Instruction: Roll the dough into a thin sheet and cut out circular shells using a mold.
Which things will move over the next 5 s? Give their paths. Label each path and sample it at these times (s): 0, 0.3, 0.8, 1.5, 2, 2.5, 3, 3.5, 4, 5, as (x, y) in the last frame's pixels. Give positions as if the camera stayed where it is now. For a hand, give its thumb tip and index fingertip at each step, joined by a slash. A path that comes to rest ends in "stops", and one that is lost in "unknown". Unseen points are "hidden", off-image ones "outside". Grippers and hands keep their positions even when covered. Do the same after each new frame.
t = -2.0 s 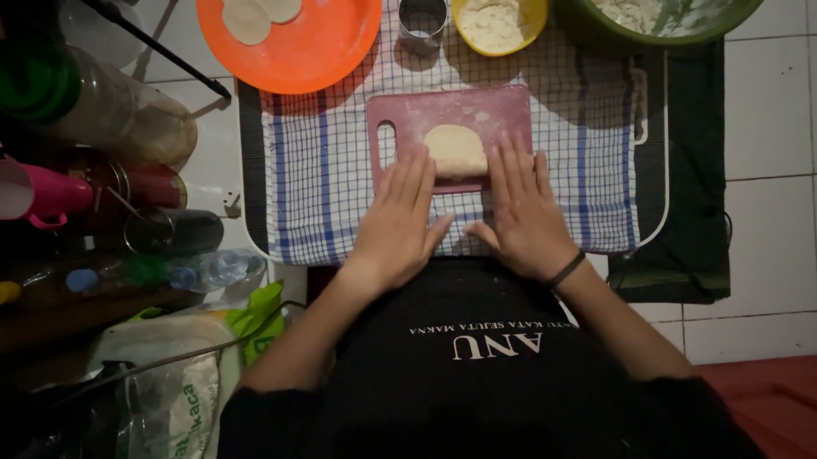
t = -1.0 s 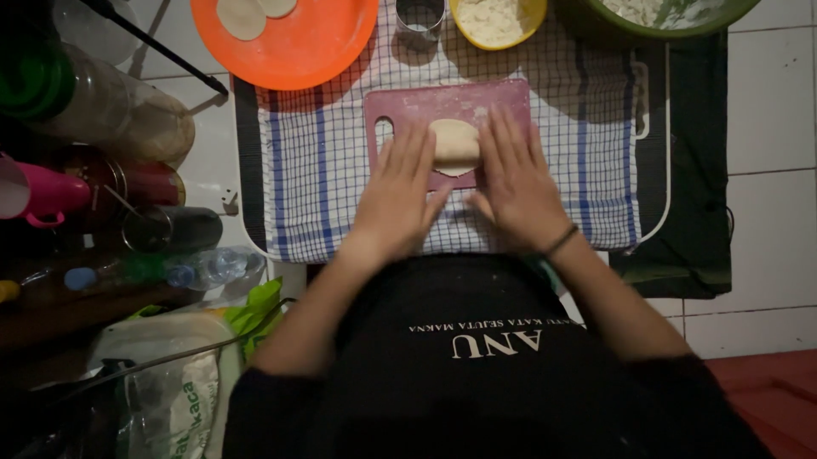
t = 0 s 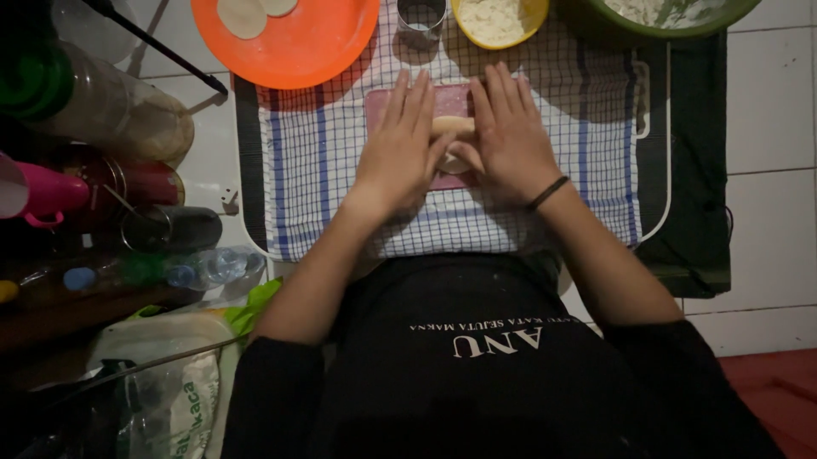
wooden rolling pin: (457, 128) (458, 124) (458, 143) (459, 129) (457, 152) (457, 148) (459, 128) (462, 162) (460, 128) (460, 150)
left hand: (456, 133)/(434, 83) (447, 125)/(428, 77) (457, 160)/(430, 106) (461, 147)/(431, 86) (459, 200)/(435, 140) (457, 192)/(434, 127) (456, 140)/(431, 85) (463, 212)/(437, 153) (459, 136)/(433, 83) (466, 197)/(438, 136)
right hand: (450, 144)/(472, 81) (448, 135)/(473, 74) (447, 181)/(475, 99) (446, 156)/(475, 85) (449, 209)/(475, 137) (445, 194)/(470, 123) (446, 147)/(472, 82) (449, 219)/(475, 152) (445, 149)/(474, 83) (447, 205)/(471, 132)

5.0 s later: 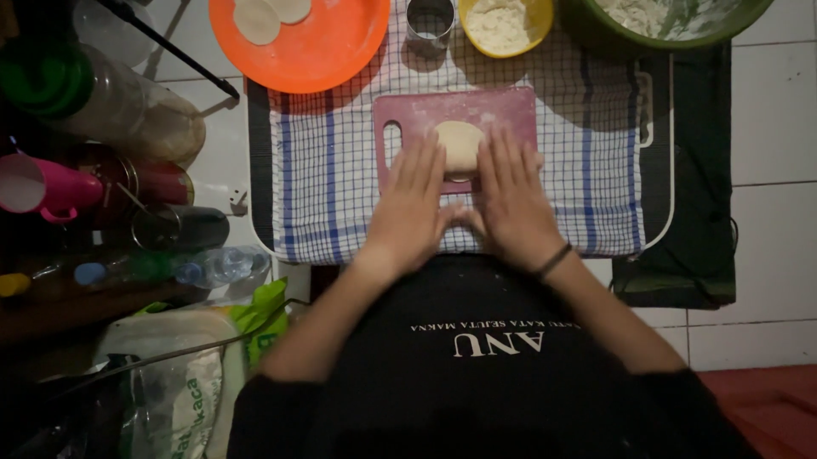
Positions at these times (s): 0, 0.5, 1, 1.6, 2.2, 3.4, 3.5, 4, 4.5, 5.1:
wooden rolling pin: (467, 162) (465, 132) (469, 168) (469, 156) (467, 130) (471, 137) (470, 137) (468, 115) (466, 111) (463, 147)
left hand: (472, 209)/(446, 148) (459, 143)/(439, 90) (468, 221)/(449, 162) (469, 202)/(444, 140) (455, 136)/(438, 81) (469, 209)/(447, 149) (465, 215)/(444, 157) (467, 165)/(442, 102) (463, 149)/(440, 92) (465, 175)/(436, 114)
right hand: (453, 216)/(479, 144) (452, 151)/(475, 85) (455, 227)/(478, 157) (450, 211)/(475, 138) (447, 150)/(473, 84) (465, 215)/(490, 155) (460, 220)/(484, 159) (456, 172)/(486, 109) (453, 157)/(487, 94) (455, 179)/(483, 114)

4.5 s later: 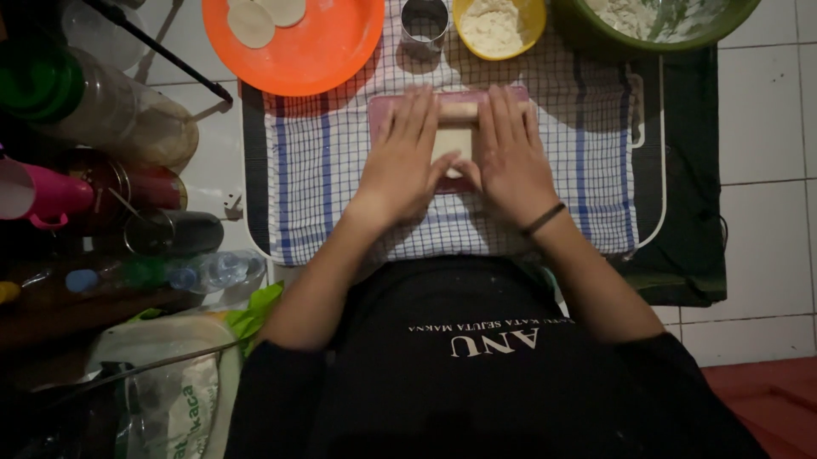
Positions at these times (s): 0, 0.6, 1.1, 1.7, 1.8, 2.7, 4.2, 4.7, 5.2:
wooden rolling pin: (462, 112) (460, 148) (459, 163) (456, 162) (461, 165) (455, 163) (469, 174) (465, 142) (468, 173)
left hand: (460, 150)/(436, 93) (462, 176)/(433, 115) (459, 203)/(435, 147) (454, 202)/(428, 142) (453, 213)/(431, 156) (452, 206)/(424, 146) (464, 228)/(443, 168) (465, 156)/(442, 102) (461, 211)/(444, 149)
right hand: (450, 159)/(483, 96) (452, 180)/(479, 115) (448, 218)/(471, 147) (438, 212)/(467, 141) (437, 224)/(469, 153) (433, 222)/(456, 149) (452, 240)/(471, 167) (450, 179)/(469, 109) (481, 195)/(473, 164)

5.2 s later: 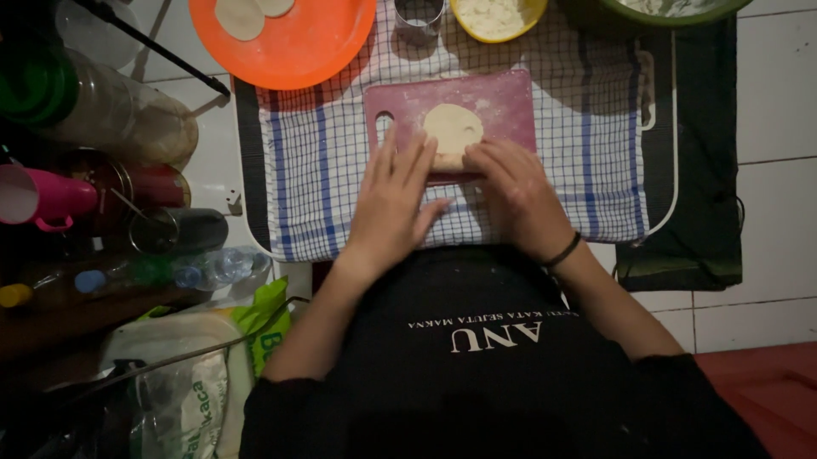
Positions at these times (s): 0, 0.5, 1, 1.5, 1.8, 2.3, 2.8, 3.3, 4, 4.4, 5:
wooden rolling pin: (462, 162) (533, 96) (534, 91) (530, 95) (527, 94) (527, 94) (490, 116) (479, 121) (477, 126) (475, 145) (478, 151)
left hand: (455, 202)/(435, 138) (456, 173)/(437, 116) (474, 169)/(464, 117) (491, 159)/(471, 88) (489, 156)/(469, 90) (486, 153)/(474, 142) (455, 141)/(448, 114) (448, 149)/(442, 99) (446, 155)/(442, 107) (446, 189)/(437, 143) (452, 193)/(440, 153)
right hand: (477, 185)/(467, 153) (543, 130)/(556, 103) (545, 126)/(560, 97) (544, 130)/(557, 100) (541, 129)/(554, 100) (537, 127)/(555, 96) (510, 130)/(506, 112) (484, 135)/(499, 84) (477, 147)/(503, 86) (473, 195)/(496, 132) (475, 201)/(494, 140)

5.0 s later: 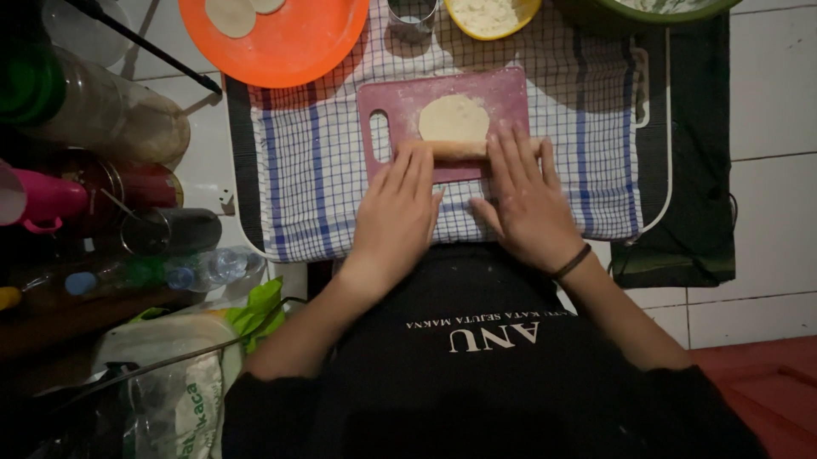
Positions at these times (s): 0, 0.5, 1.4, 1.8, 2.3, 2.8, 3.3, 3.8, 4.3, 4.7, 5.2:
wooden rolling pin: (470, 150) (470, 139) (467, 140) (467, 134) (467, 139) (498, 108) (512, 97) (509, 96) stops
left hand: (444, 193)/(432, 152) (446, 172)/(433, 135) (443, 182)/(429, 141) (440, 167)/(430, 127) (442, 181)/(434, 140) (431, 153)/(383, 84) (463, 158)/(457, 79) (468, 153)/(469, 75) (470, 150)/(463, 74) (459, 142)/(462, 72) (458, 138)/(459, 66)
right hand: (468, 201)/(487, 138) (463, 176)/(487, 114) (458, 188)/(484, 122) unknown

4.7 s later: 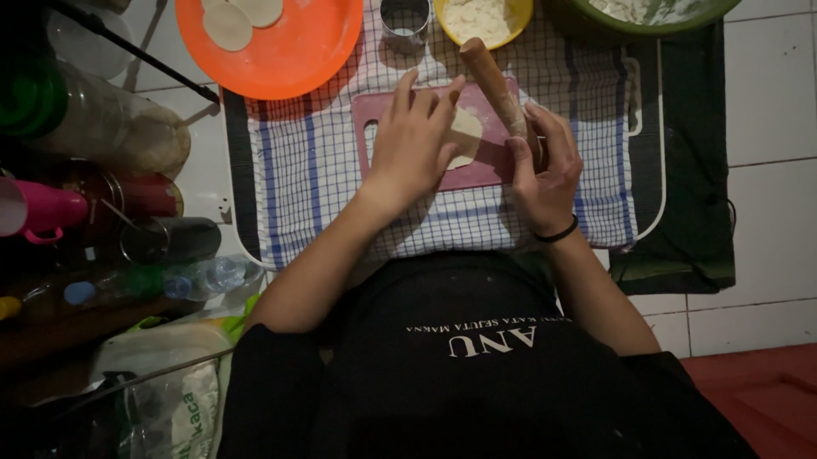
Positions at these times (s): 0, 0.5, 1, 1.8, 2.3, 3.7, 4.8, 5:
left hand: (456, 148)/(458, 79) (456, 143)/(455, 74) (471, 166)/(468, 98) (465, 163)/(460, 124) (467, 163)/(455, 127) (446, 108)/(441, 116) (436, 122)/(466, 106) (457, 126)/(460, 125)

